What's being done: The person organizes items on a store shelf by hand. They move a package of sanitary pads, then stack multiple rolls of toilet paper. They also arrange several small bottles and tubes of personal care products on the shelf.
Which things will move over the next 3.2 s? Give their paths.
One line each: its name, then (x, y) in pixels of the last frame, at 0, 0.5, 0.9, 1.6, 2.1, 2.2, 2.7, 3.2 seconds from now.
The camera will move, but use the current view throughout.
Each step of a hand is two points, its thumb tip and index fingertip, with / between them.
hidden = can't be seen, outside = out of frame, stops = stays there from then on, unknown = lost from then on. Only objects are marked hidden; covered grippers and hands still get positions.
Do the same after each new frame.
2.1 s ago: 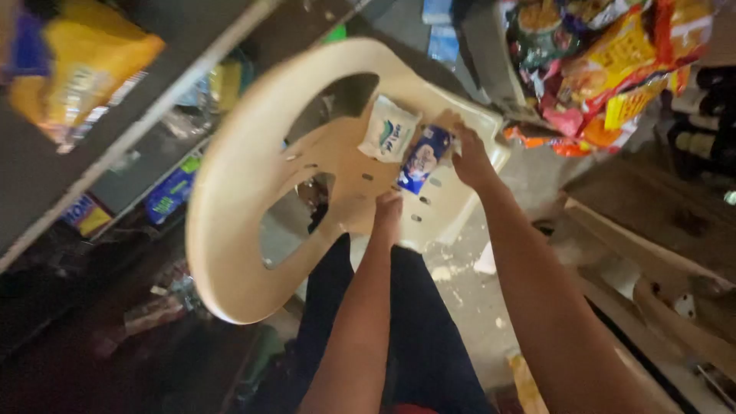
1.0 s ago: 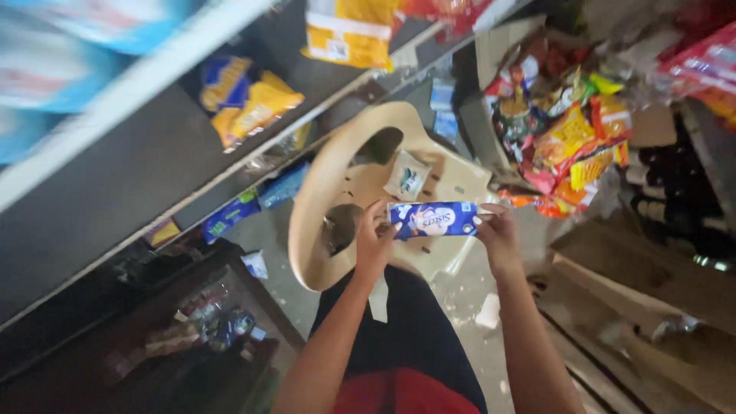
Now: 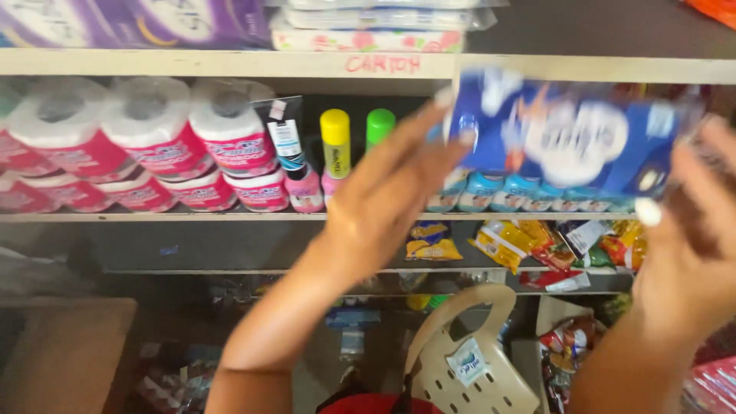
blue Sisters sanitary pad pack: (566, 138) outside outside hidden hidden hidden hidden hidden
small white wipes pack: (467, 361) (467, 361) (467, 361) (467, 361) (467, 361) (467, 361) (494, 307) (499, 326)
left hand: (445, 167)/(461, 142) outside outside (440, 254)/(438, 229) (484, 297)/(495, 283) (468, 304)/(477, 290) (454, 328)/(447, 309) (457, 349)/(458, 331)

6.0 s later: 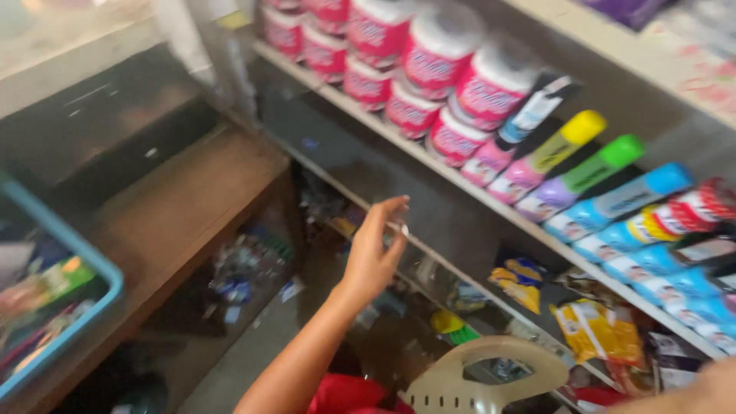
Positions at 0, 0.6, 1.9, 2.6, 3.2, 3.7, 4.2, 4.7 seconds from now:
left hand: (402, 235)/(403, 201) (281, 59)/(267, 11) (316, 25)/outside outside outside outside (378, 85)/(376, 21) (278, 2)/outside
right hand: (719, 244)/(730, 225) (374, 106)/(376, 38) (356, 68)/outside outside outside outside (530, 139)/(548, 101) (307, 73)/(321, 19)

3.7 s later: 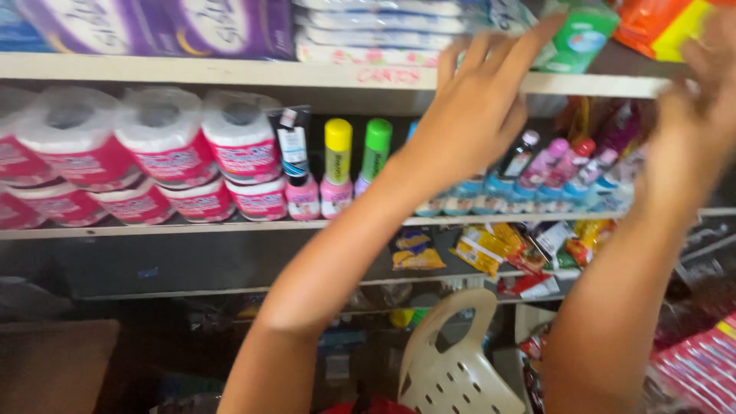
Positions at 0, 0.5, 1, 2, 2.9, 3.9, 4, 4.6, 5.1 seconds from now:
pink-wrapped toilet paper roll: (11, 152) (11, 152) (11, 152) (11, 152) (11, 152) (11, 152) (11, 152) (33, 135) outside
left hand: (512, 98)/(556, 21) (131, 220)/(66, 177) outside outside outside outside outside outside/(9, 142) outside
right hand: (657, 100)/(687, 48) (295, 185)/(285, 147) (71, 225)/(42, 164) (22, 261)/(30, 198) outside (76, 237)/(52, 165) (82, 230)/(78, 159) (80, 229)/(83, 159) (71, 250)/(57, 181)

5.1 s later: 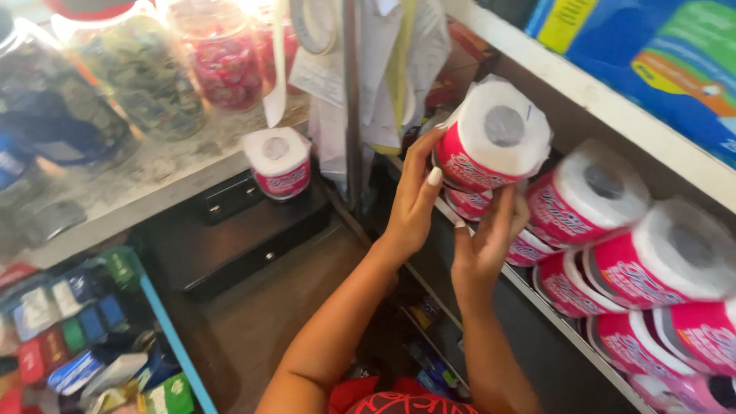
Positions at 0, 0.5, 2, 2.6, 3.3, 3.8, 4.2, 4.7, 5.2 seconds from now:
pink-wrapped toilet paper roll: (492, 136) (334, 116) (263, 117) stops
pink-wrapped toilet paper roll: (587, 195) (587, 195) (587, 195) (572, 192) (550, 173) (363, 149) (229, 192) (226, 191) (215, 189)
left hand: (434, 170)/(437, 132) (280, 201)/(275, 146) (410, 186)/(397, 141) (527, 196)/(538, 165) (489, 194)/(502, 157) (327, 203)/(309, 168) (210, 235)/(185, 216) (207, 222)/(199, 204) (200, 220)/(177, 200)
right hand: (457, 224)/(511, 179) (358, 194)/(386, 131) (430, 220)/(453, 167) (527, 256)/(611, 239) (501, 245)/(573, 219) (375, 231)/(406, 177) (278, 246)/(269, 193) (266, 235)/(258, 185) (298, 228)/(291, 186)

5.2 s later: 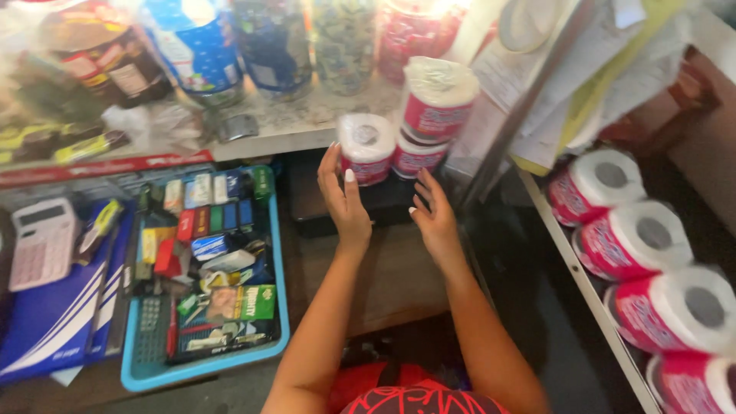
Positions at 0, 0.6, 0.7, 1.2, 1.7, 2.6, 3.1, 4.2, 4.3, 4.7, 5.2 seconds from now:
pink-wrapped toilet paper roll: outside outside outside outside outside (485, 154) (369, 104) (361, 92) stops
left hand: (349, 171)/(338, 147) (644, 260)/(665, 224) (689, 289)/(717, 255) outside outside (448, 184)/(441, 142) (332, 128)/(333, 98) (554, 195)/(562, 150) (603, 224)/(620, 176) outside outside
right hand: (414, 212)/(425, 171) (676, 337)/outside (723, 384)/outside outside outside (487, 238)/(533, 184) (384, 169)/(401, 112) (559, 242)/(614, 197) (607, 271)/(677, 230) outside outside

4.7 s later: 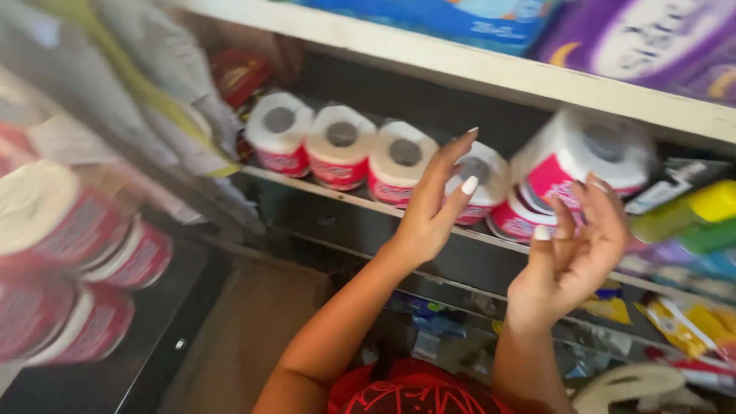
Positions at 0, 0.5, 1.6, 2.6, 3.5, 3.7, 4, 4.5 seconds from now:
pink-wrapped toilet paper roll: (584, 163) (584, 164) (483, 128) (72, 372) (17, 388) outside stops
left hand: (470, 185)/(469, 135) (538, 172)/(537, 135) (439, 158)/(430, 109) outside outside outside outside (157, 257)/(84, 239)
right hand: (536, 224)/(586, 197) (569, 250)/(623, 219) (488, 214)/(534, 165) (198, 358)/(149, 316) (128, 389)/(77, 348) (149, 374)/(102, 342) (191, 313)/(157, 284) (296, 233)/(285, 191)

